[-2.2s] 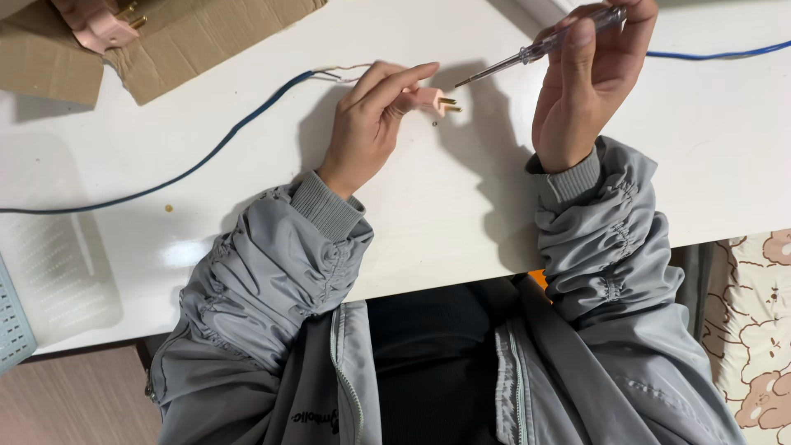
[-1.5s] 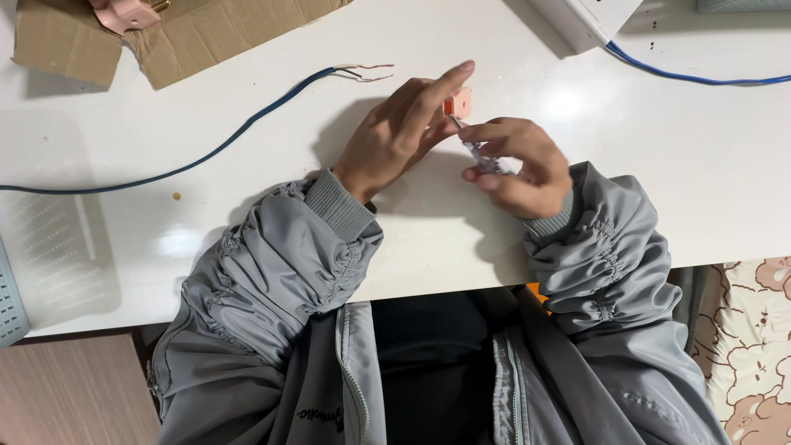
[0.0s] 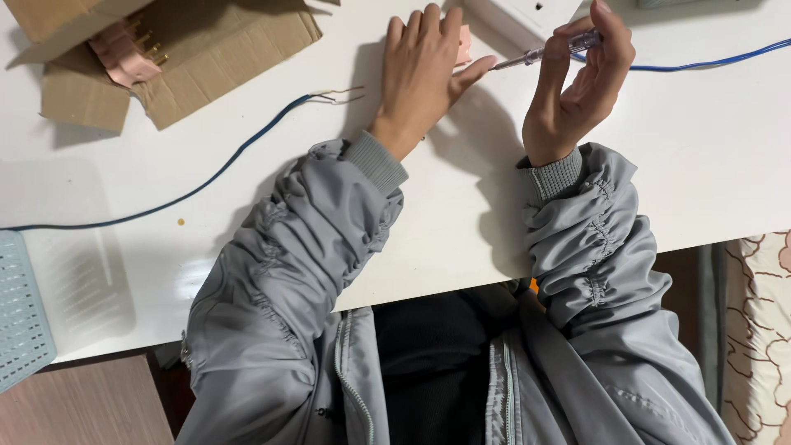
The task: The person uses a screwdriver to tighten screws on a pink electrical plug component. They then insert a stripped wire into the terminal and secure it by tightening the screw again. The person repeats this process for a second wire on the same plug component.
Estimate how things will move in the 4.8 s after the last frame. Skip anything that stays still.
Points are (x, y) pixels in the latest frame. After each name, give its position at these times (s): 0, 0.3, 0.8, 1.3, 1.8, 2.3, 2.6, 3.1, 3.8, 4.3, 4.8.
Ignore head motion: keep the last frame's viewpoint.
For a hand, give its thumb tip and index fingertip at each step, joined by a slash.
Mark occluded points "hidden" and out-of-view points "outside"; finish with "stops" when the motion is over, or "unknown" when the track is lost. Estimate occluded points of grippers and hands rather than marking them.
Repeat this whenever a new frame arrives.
clear-handled tester screwdriver: (548, 51) (557, 36) (450, 153) (447, 114) (477, 68) (458, 122) (451, 130) (441, 131) (419, 127) (422, 131) (422, 137)
pink plug base: (461, 49) (447, 28) (334, 102) (368, 134) (403, 152) (405, 148) stops
pink plug cover: (463, 41) (438, 58) (399, 85) stops
brass terminal pin: hidden hidden (338, 82) (384, 116) (418, 138) stops
left hand: (498, 55)/(451, 33) (447, 44)/(458, 22) (335, 113)/(330, 74) (383, 144)/(372, 100) (414, 159)/(401, 142) (417, 155)/(396, 140) (418, 155)/(397, 136) (419, 155)/(401, 136) (418, 152)/(402, 139) stops
right hand: (564, 38)/(597, 8) (582, 17)/(614, 20) (463, 162)/(455, 139) (457, 118)/(454, 102) (479, 68)/(495, 54) (460, 129)/(461, 105) (450, 137)/(458, 117) (450, 137)/(445, 97) (435, 139)/(432, 112) (438, 148)/(435, 121) (425, 153)/(427, 124)

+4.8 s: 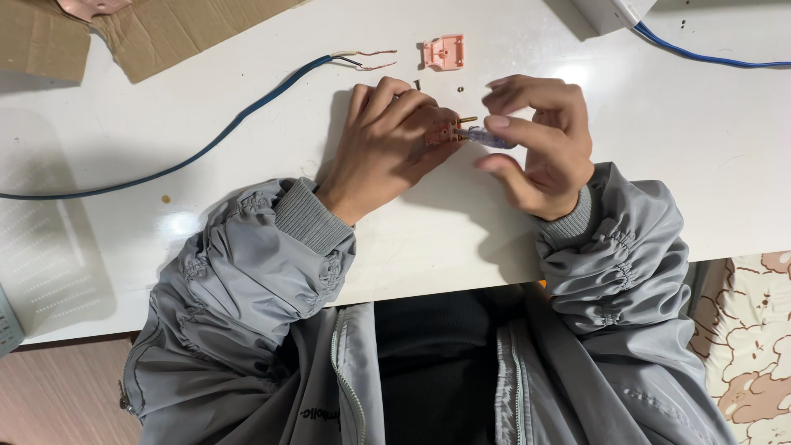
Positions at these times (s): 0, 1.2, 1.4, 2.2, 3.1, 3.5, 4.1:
clear-handled tester screwdriver: (484, 136) (599, 29) (594, 33) (519, 112) (499, 113) (494, 116) (492, 115)
small pink cord clamp: hidden (412, 123) (397, 135) hidden hidden hidden hidden
left hand: (463, 139)/(449, 121) (428, 135)/(412, 114) (403, 148)/(388, 130) (454, 146)/(426, 125) (454, 140)/(428, 116) (456, 141)/(426, 119) (457, 140)/(427, 122)
right hand: (485, 156)/(495, 121) (657, 21)/outside (648, 18)/outside (530, 110)/(574, 89) (512, 111)/(561, 87) (532, 115)/(546, 76) (538, 120)/(538, 82)

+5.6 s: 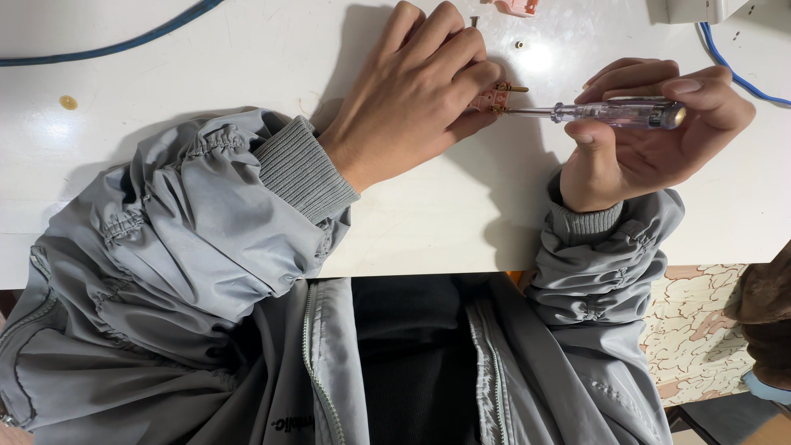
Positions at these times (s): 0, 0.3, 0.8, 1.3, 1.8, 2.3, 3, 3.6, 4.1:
clear-handled tester screwdriver: (593, 112) (590, 117) (582, 121) (581, 118) (578, 117) (581, 118) (585, 113) outside (599, 3)
dark blue cable with stripped ends: (154, 33) (154, 33) (154, 33) (154, 33) (154, 33) (154, 33) (154, 33) (154, 33) (93, 71)
brass terminal pin: (513, 89) (514, 88) (513, 88) (512, 89) (512, 88) (513, 89) (512, 90) (527, 96) (527, 96)
left hand: (498, 104)/(478, 75) (499, 112)/(480, 74) (506, 107)/(473, 77) (503, 106)/(469, 77) (499, 111)/(474, 72) (503, 111)/(475, 76) (501, 114)/(497, 62) outside outside
right hand: (581, 110)/(666, 92) (609, 131)/(696, 57) (585, 128)/(644, 103) (599, 128)/(653, 95) (583, 124)/(649, 97) (601, 143)/(649, 99) (633, 126)/(678, 81) (699, 13)/(724, 32) (611, 60)/(635, 18)

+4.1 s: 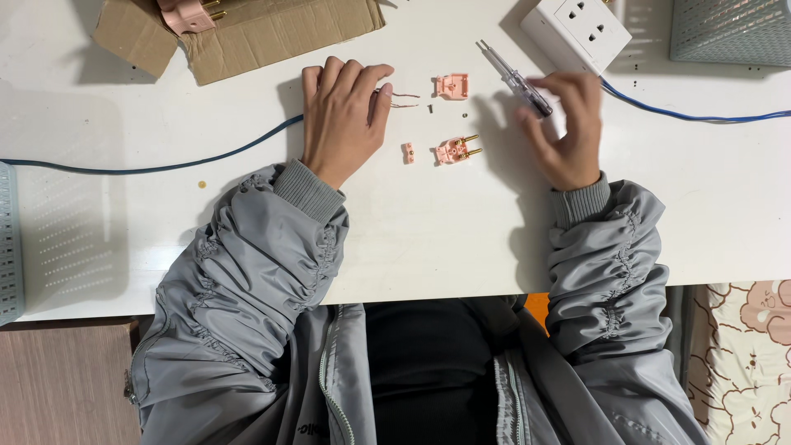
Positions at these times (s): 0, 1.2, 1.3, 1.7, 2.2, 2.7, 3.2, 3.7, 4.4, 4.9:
dark blue cable with stripped ends: (222, 155) (279, 161) (277, 161) (274, 160) (271, 159) (268, 157) (262, 157) (266, 154) stops
brass terminal pin: (467, 138) (459, 136) (459, 136) (459, 136) (457, 140) (462, 142) (475, 146) (468, 148) (457, 141) (452, 145)
left hand: (389, 85)/(389, 74) (447, 157)/(432, 146) (446, 156)/(432, 145) (451, 153)/(431, 143) (433, 143)/(431, 151) (445, 152)/(436, 151) (455, 147)/(430, 138) (455, 146)/(451, 136) (452, 144)/(450, 134) (446, 136)/(443, 138)
right hand: (522, 106)/(530, 81) (470, 141)/(463, 131) (468, 142)/(463, 132) (468, 139)/(463, 130) (469, 144)/(459, 141) (466, 146)/(462, 138) (475, 148)/(480, 145) (472, 154)/(488, 139) (470, 147)/(470, 142) (460, 149)/(468, 145)

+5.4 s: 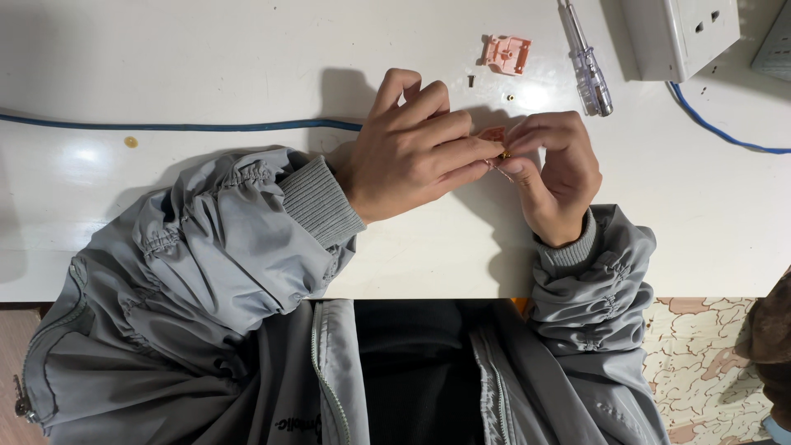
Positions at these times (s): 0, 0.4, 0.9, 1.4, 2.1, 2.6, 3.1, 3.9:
brass terminal pin: (507, 156) (509, 151) (513, 144) (515, 140) (527, 138) (530, 135) (520, 134) (508, 133)
left hand: (500, 142)/(496, 143) (505, 146)/(490, 144) (505, 150)/(507, 132) (509, 152)/(505, 132) (499, 134)/(493, 135) (503, 131)/(484, 127) (502, 131)/(498, 116) (498, 122)/(481, 127)
right hand: (508, 156)/(515, 150) (517, 153)/(512, 152) (515, 143)/(519, 135) (515, 138)/(521, 134) (520, 135)/(525, 131) (525, 134)/(529, 125) (517, 134)/(524, 126) (508, 134)/(515, 124)

